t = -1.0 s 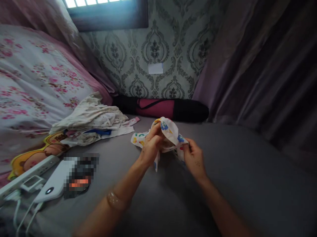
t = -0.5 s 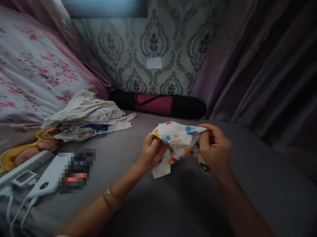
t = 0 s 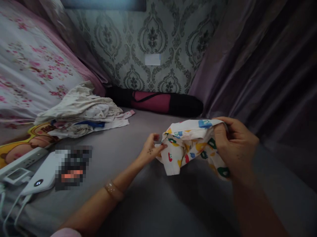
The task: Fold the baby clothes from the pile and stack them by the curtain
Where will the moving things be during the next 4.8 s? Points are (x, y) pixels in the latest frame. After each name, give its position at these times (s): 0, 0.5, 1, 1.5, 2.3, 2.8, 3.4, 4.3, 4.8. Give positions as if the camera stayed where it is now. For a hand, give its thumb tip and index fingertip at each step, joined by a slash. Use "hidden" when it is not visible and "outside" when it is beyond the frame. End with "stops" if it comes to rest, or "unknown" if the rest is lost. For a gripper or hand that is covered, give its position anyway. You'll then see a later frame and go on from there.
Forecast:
white baby shirt with colorful letter print: (191, 144) (194, 132) (168, 177) (166, 180) (164, 182) (167, 180) (169, 178) (171, 158) (185, 86)
left hand: (165, 145)/(159, 137) (149, 111)/(147, 103) (140, 154)/(138, 160) (161, 170)/(165, 169) (155, 184)/(151, 188) (151, 153)/(155, 151) (155, 156)/(153, 157) (150, 126)/(151, 129) (161, 30)/(162, 39)
right hand: (217, 124)/(213, 120) (273, 121)/(270, 103) (195, 166)/(192, 168) (179, 166)/(174, 165) (168, 153)/(167, 155) (177, 147)/(174, 149) (183, 172)/(180, 170) (195, 138)/(195, 138) (251, 45)/(244, 43)

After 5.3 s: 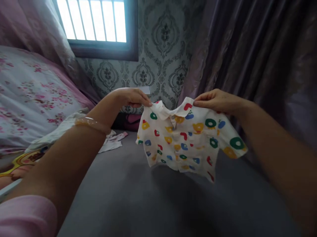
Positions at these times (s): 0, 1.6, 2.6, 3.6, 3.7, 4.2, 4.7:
white baby shirt with colorful letter print: (181, 140) (172, 132) (174, 132) (171, 164) (170, 184) (163, 198) (163, 195)
left hand: (153, 107)/(150, 107) (162, 101)/(161, 104) (153, 100)/(154, 102) (110, 66)/(122, 69) (133, 98)/(136, 94) (148, 149)/(149, 149) (148, 149)/(149, 149)

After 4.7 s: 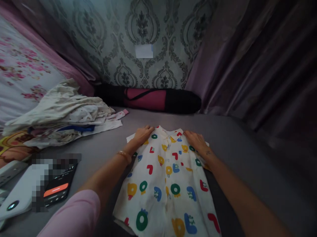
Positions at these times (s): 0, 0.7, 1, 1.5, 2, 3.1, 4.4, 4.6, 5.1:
white baby shirt with colorful letter print: (168, 178) (168, 176) (168, 175) (168, 174) (166, 174) (164, 169) (170, 169) stops
left hand: (152, 131)/(153, 130) (159, 126)/(157, 130) (159, 128)/(158, 129) (158, 127)/(158, 128) (158, 129)/(157, 128) (131, 171)/(125, 182) (132, 136)/(130, 137) (130, 132)/(130, 133) (129, 137)/(131, 129)
right hand: (186, 135)/(184, 135) (181, 130)/(181, 133) (179, 131)/(180, 132) (180, 131)/(182, 132) (180, 130)/(181, 133) (214, 144)/(216, 145) (151, 134)/(152, 129) (149, 136)/(153, 129) (147, 137)/(154, 128)

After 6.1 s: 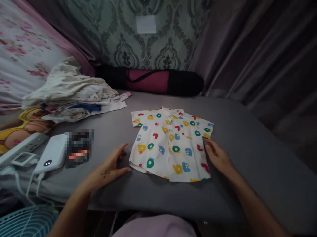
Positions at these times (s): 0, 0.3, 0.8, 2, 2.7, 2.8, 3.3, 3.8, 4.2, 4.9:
left hand: (129, 167)/(129, 145) (131, 160)/(133, 145) (129, 161)/(137, 155) (167, 175)/(170, 170) unknown
right hand: (206, 146)/(204, 141) (212, 162)/(211, 158) (208, 169)/(206, 162) (179, 172)/(176, 176) (179, 182)/(176, 185) (179, 165)/(175, 168) (176, 140)/(174, 130) (181, 193)/(173, 169) (202, 176)/(196, 183) (207, 169)/(209, 176)

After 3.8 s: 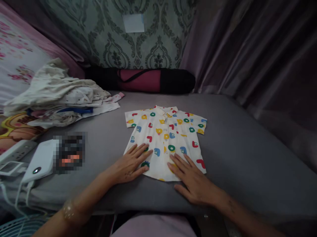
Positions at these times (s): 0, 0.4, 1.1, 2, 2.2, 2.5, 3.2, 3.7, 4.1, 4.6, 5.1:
left hand: (147, 170)/(154, 153) (155, 165)/(160, 162) (166, 165)/(164, 167) (171, 158)/(170, 152) (179, 155)/(175, 140) (178, 177)/(176, 154) (158, 120)/(159, 122) (153, 113)/(147, 109) (153, 113)/(146, 109) (156, 109)/(151, 105) (193, 126)/(194, 123)
right hand: (176, 189)/(168, 165) (195, 169)/(190, 177) (201, 163)/(203, 169) (200, 150)/(196, 149) (182, 140)/(179, 131) (178, 162)/(173, 147) (182, 125)/(177, 122) (177, 117)/(181, 112) (193, 120)/(196, 116) (213, 138)/(210, 139) (202, 155)/(202, 161)

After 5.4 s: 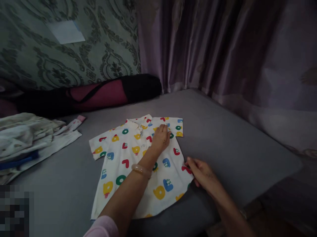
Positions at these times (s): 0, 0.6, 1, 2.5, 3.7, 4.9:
left hand: (169, 132)/(169, 126) (169, 133)/(167, 127) (178, 128)/(175, 129) (181, 123)/(181, 122) (142, 128)/(142, 123) (161, 135)/(162, 129)
right hand: (187, 157)/(185, 166) (190, 165)/(191, 162) (188, 167)/(187, 168) (187, 169)/(187, 176) (182, 184)/(173, 181) (167, 170)/(159, 155)

